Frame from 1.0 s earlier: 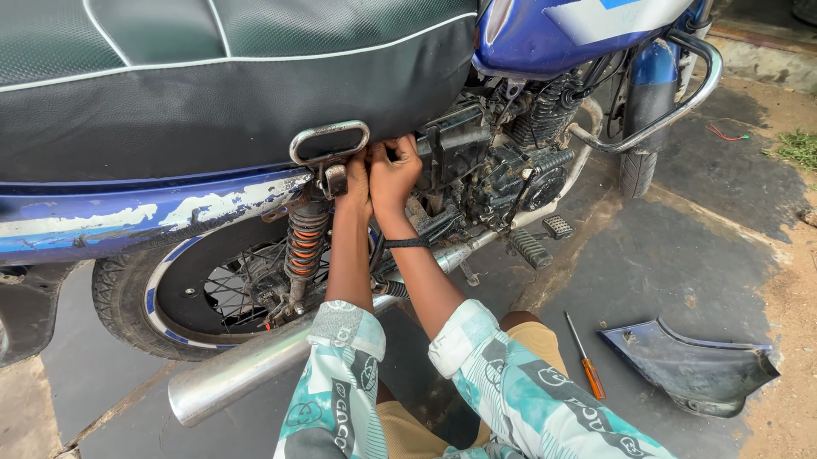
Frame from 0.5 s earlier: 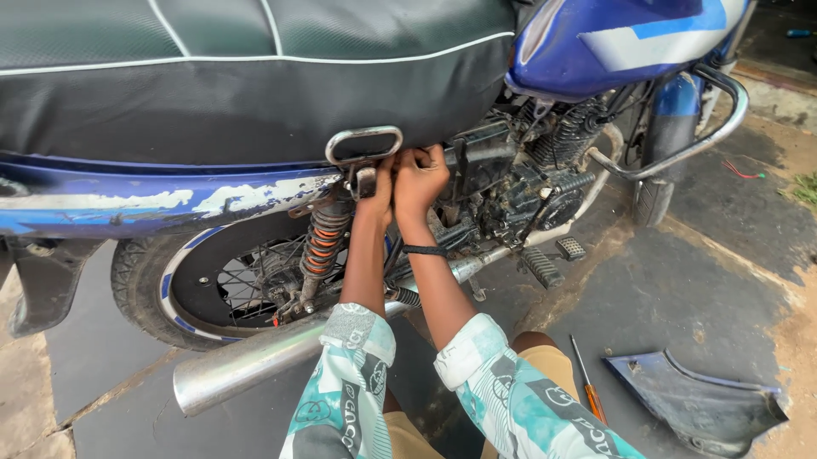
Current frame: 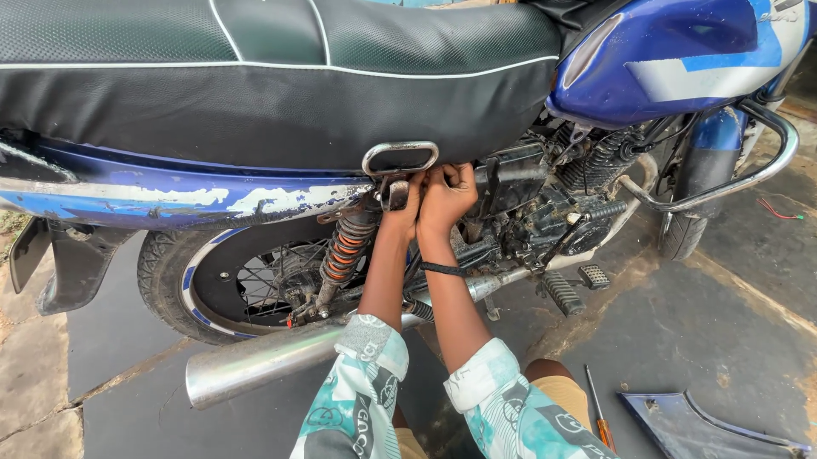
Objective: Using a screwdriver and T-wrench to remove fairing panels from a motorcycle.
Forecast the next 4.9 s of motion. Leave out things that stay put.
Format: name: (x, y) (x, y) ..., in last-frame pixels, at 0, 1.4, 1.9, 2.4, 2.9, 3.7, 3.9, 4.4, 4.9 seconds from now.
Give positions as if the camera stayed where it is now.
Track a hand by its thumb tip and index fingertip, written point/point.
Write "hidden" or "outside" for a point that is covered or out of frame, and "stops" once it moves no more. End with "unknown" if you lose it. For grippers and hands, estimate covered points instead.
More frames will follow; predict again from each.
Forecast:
left hand: (424, 168)/(425, 168) (421, 163)/(422, 159) (423, 167)/(428, 163) (418, 161)/(419, 152) (420, 162)/(424, 158) (422, 163)/(427, 165) stops

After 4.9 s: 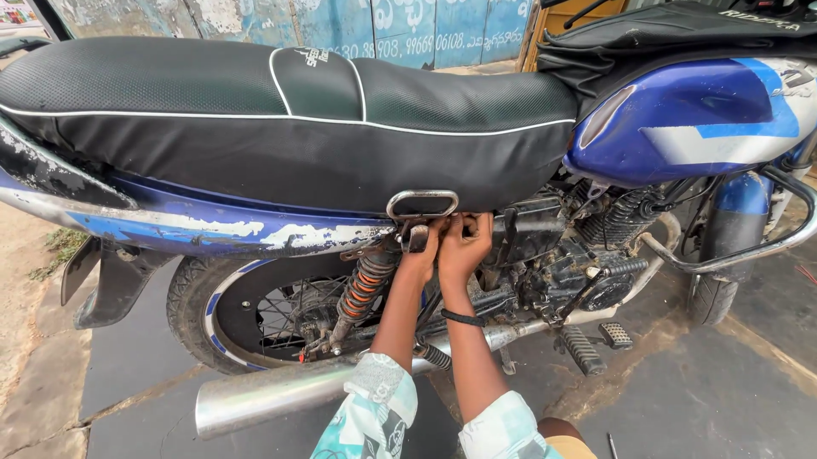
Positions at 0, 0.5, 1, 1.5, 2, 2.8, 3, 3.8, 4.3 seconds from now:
left hand: (443, 215)/(449, 216) (443, 214)/(448, 217) (440, 212)/(446, 216) (443, 205)/(451, 211) (441, 200)/(448, 202) (514, 379)/(509, 370) (488, 393)/(485, 372) (446, 399)/(446, 394) (456, 403)/(456, 402)
right hand: (455, 209)/(460, 208) (454, 208)/(458, 207) (451, 208)/(457, 208) (456, 205)/(464, 198) (454, 204)/(459, 200) (509, 363)/(497, 355) (501, 389)/(495, 388) (518, 406)/(513, 402) (509, 424)/(505, 416)

